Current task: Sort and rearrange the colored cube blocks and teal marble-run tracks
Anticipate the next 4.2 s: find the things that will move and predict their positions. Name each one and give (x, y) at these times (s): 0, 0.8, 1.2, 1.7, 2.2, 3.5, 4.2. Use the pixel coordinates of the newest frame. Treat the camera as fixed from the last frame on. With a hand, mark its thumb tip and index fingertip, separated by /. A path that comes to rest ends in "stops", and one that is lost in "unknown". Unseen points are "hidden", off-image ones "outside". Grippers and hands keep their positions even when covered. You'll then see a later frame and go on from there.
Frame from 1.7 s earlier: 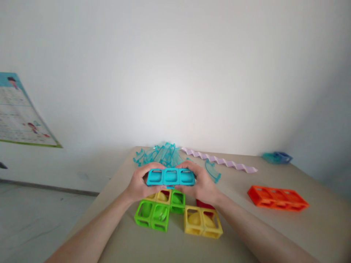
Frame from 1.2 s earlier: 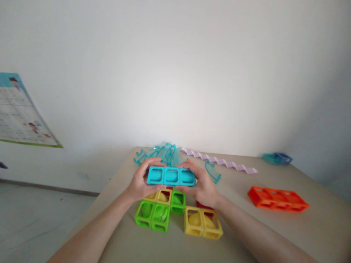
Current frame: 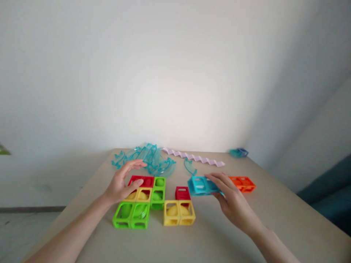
blue three-cube bar: (207, 186) (249, 201) stops
red cube block: (135, 180) (135, 180) (135, 180) (136, 180) (136, 180) (130, 170) (137, 176)
left hand: (140, 179)/(141, 162) (142, 183)/(148, 176) (146, 188)/(152, 187) (140, 178)/(145, 179) (143, 178)/(146, 180) (133, 161)/(134, 163) (142, 165)/(147, 170)
right hand: (215, 189)/(205, 176) (255, 209)/(238, 190) (173, 182)/(165, 175) (161, 178)/(156, 179) (151, 188)/(146, 186) (153, 186)/(149, 173) (152, 185)/(152, 184)

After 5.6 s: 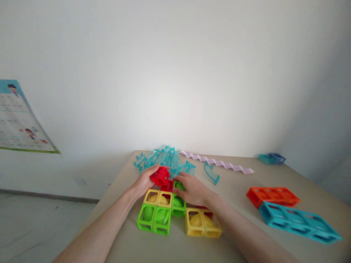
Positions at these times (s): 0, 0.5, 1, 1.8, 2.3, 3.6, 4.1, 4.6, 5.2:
red cube block: (161, 176) (154, 178) (156, 182) (159, 170) (157, 168) (157, 173) (157, 173) (157, 174) (158, 178)
red cube block: (167, 186) (168, 182) (169, 185) (170, 163) (169, 162) (170, 170) stops
left hand: (160, 165)/(166, 168) (152, 167)/(157, 172) (154, 170)/(155, 176) (161, 170)/(158, 163) (161, 171)/(159, 162) (164, 180)/(162, 165) (163, 180)/(163, 165) (163, 179)/(163, 165) (165, 180)/(166, 168)
right hand: (174, 189)/(172, 181) (166, 185)/(166, 186) (167, 186)/(168, 184) (174, 167)/(177, 166) (172, 168)/(176, 166) (171, 176)/(167, 166) (172, 177)/(167, 166) (171, 179)/(170, 156) (163, 182)/(169, 163)

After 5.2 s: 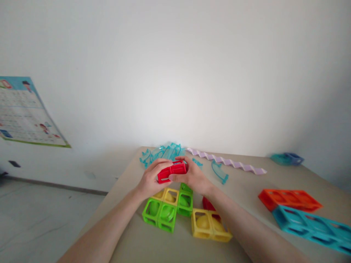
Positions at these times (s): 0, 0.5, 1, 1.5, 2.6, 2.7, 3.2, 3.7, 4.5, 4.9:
red cube block: (165, 175) (163, 174) (170, 188) (168, 187) (167, 178) (168, 180) (170, 182) (170, 184) stops
red cube block: (179, 169) (177, 170) (187, 191) (186, 191) (183, 178) (184, 181) (186, 184) stops
red cube block: (208, 204) (208, 204) (215, 205) (217, 202) (211, 185) (211, 188) (209, 188) stops
left hand: (172, 178)/(173, 165) (172, 179)/(172, 164) (177, 202)/(181, 179) (176, 201)/(180, 178) (176, 190)/(172, 168) (178, 193)/(174, 169) (177, 194)/(177, 174) (178, 195)/(179, 175) stops
right hand: (170, 180)/(176, 160) (176, 174)/(178, 162) (215, 219)/(215, 203) (213, 216)/(215, 202) (205, 190)/(212, 188) (206, 189)/(211, 190) (201, 198)/(203, 173) (199, 197)/(198, 182) stops

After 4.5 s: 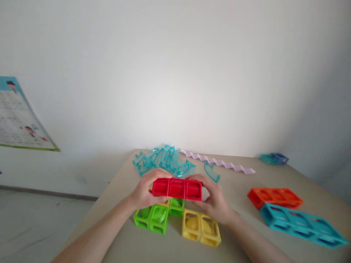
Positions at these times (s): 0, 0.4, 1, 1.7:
left hand: (169, 197)/(171, 178) (169, 198)/(171, 178) (167, 195)/(172, 183) (170, 200)/(171, 186)

